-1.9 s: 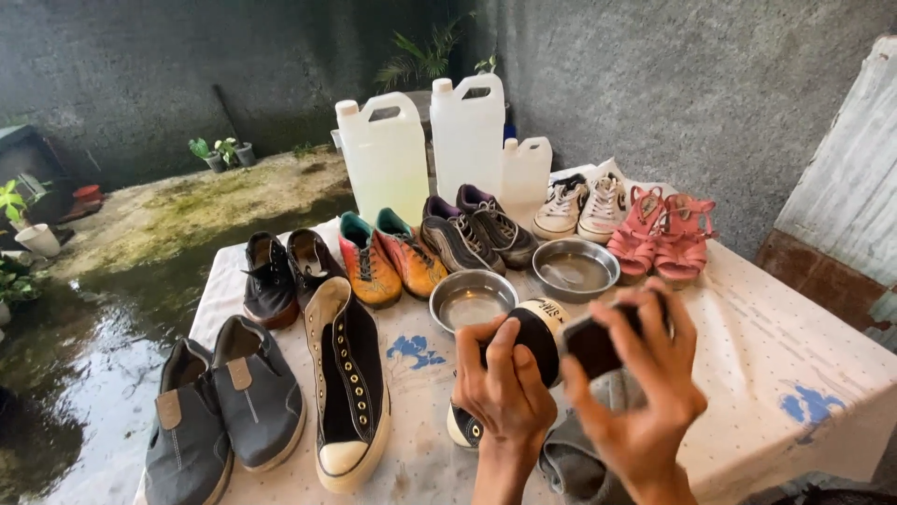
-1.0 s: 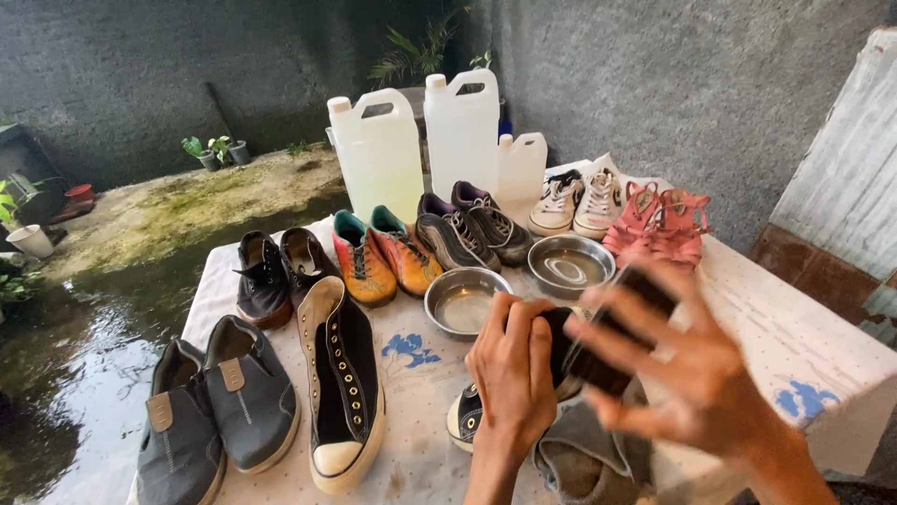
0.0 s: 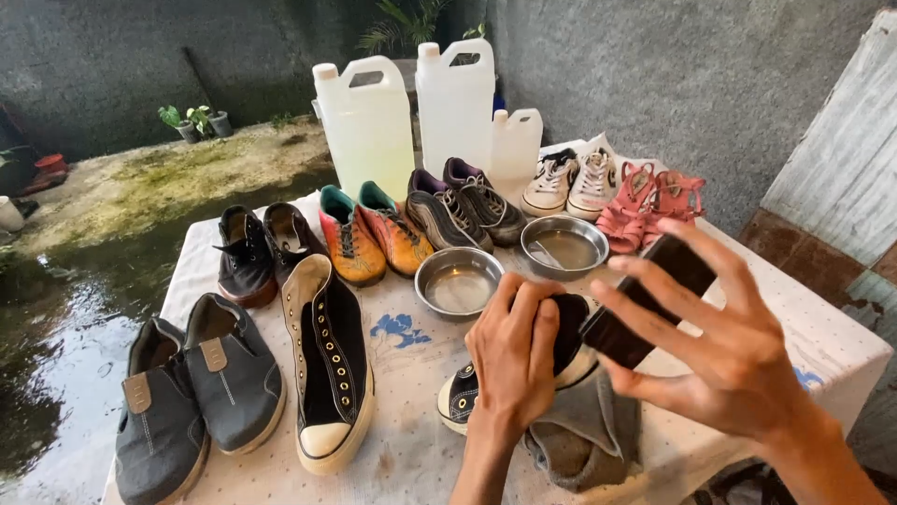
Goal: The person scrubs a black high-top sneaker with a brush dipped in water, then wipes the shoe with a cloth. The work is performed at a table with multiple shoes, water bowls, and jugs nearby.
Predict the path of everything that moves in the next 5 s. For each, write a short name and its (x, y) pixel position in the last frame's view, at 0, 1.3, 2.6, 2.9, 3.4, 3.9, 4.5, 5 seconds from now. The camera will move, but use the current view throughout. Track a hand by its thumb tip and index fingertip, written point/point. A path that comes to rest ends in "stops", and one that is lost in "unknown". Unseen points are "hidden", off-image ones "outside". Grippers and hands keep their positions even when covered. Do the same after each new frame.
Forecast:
black high-top sneaker: (547, 356) (530, 351) (508, 356) (495, 362) (459, 367) (459, 371) (468, 377) (473, 389)
scrub brush with white bristles: (646, 302) (626, 323) (595, 341) (581, 335) (524, 331) (514, 328) (518, 316) (523, 346)
left hand: (547, 299)/(561, 293) (525, 287)/(551, 294) (489, 294)/(520, 300) (472, 301)/(509, 306) (417, 314)/(453, 314) (415, 328)/(454, 324) (425, 336)/(465, 330) (425, 349)/(468, 343)
right hand: (596, 356)/(593, 293) (593, 364)/(589, 303) (581, 369)/(569, 300) (574, 353)/(555, 288) (529, 336)/(496, 300) (503, 358)/(479, 306) (519, 338)/(490, 291) (520, 362)/(479, 316)

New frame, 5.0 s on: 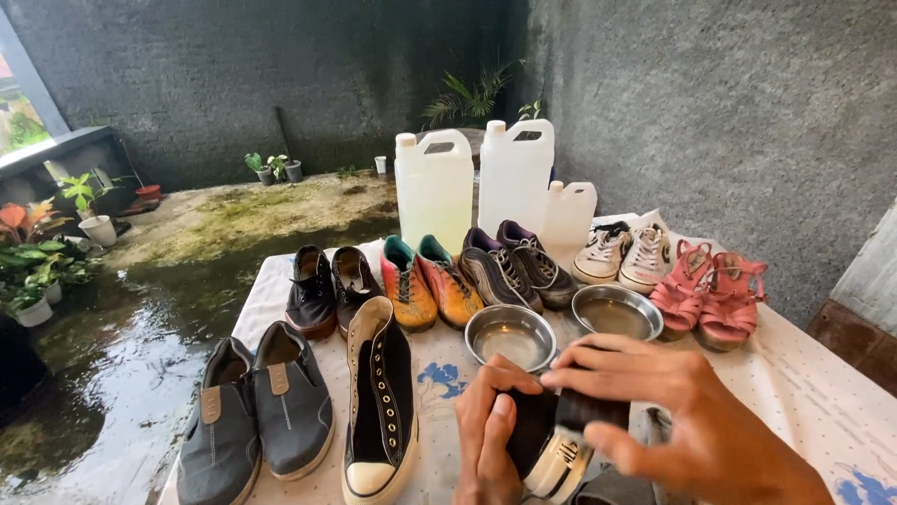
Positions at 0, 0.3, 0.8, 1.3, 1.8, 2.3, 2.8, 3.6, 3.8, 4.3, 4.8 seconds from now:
black high-top sneaker: (544, 440) (548, 441) (555, 434) (542, 437) (535, 425) (523, 421) (521, 425) (548, 430) (543, 432) (539, 422) (485, 390)
scrub brush with white bristles: (591, 407) (605, 405) (622, 378) (621, 396) (628, 382) (615, 373) (596, 384) (599, 368) (614, 383) (613, 381) (663, 364)
left hand: (503, 395)/(538, 396) (511, 397)/(546, 396) (515, 391)/(547, 391) (503, 393)/(537, 391) (491, 380)/(524, 377) (479, 376)/(512, 375) (477, 381)/(508, 381) (504, 393)/(536, 389) (498, 392)/(531, 388) (494, 386)/(526, 384) (433, 344)/(458, 338)
right hand: (587, 422)/(549, 371) (597, 436)/(555, 380) (599, 408)/(572, 358) (608, 417)/(573, 368) (603, 405)/(578, 351) (594, 394)/(561, 357) (576, 408)/(544, 358) (579, 388)/(551, 351) (588, 397)/(550, 364) (600, 410)/(568, 360) (705, 370)/(657, 351)

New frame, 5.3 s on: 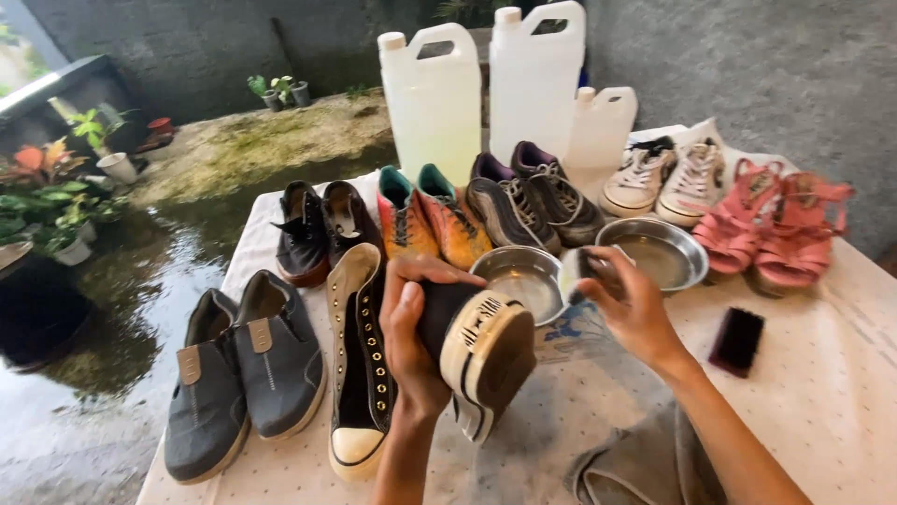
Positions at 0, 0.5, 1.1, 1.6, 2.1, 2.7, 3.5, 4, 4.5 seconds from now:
black high-top sneaker: (474, 351) (458, 347) (453, 354) (512, 412) (505, 406) (501, 409) (513, 420) (500, 416) (525, 424)
scrub brush with white bristles: (580, 275) (502, 285) (522, 307) stops
grey cloth: (648, 466) (648, 466) (648, 466) (686, 442) (629, 418) (681, 418) (715, 399) (583, 416) (596, 420)
left hand: (411, 285)/(451, 279) (407, 300)/(439, 291) (409, 311)/(428, 296) (485, 378)/(511, 354) (474, 371)/(499, 352) (476, 373)/(503, 353) (491, 376)/(517, 355) (476, 383)/(503, 357) (507, 371)/(542, 354)
right hand: (576, 285)/(580, 249) (511, 315)/(497, 277) (625, 477)/(612, 408) (735, 386)/(741, 365) (683, 386)/(689, 369) (578, 468)/(578, 432) (812, 289)/(802, 293) (606, 425)/(587, 397) (619, 425)/(584, 340)

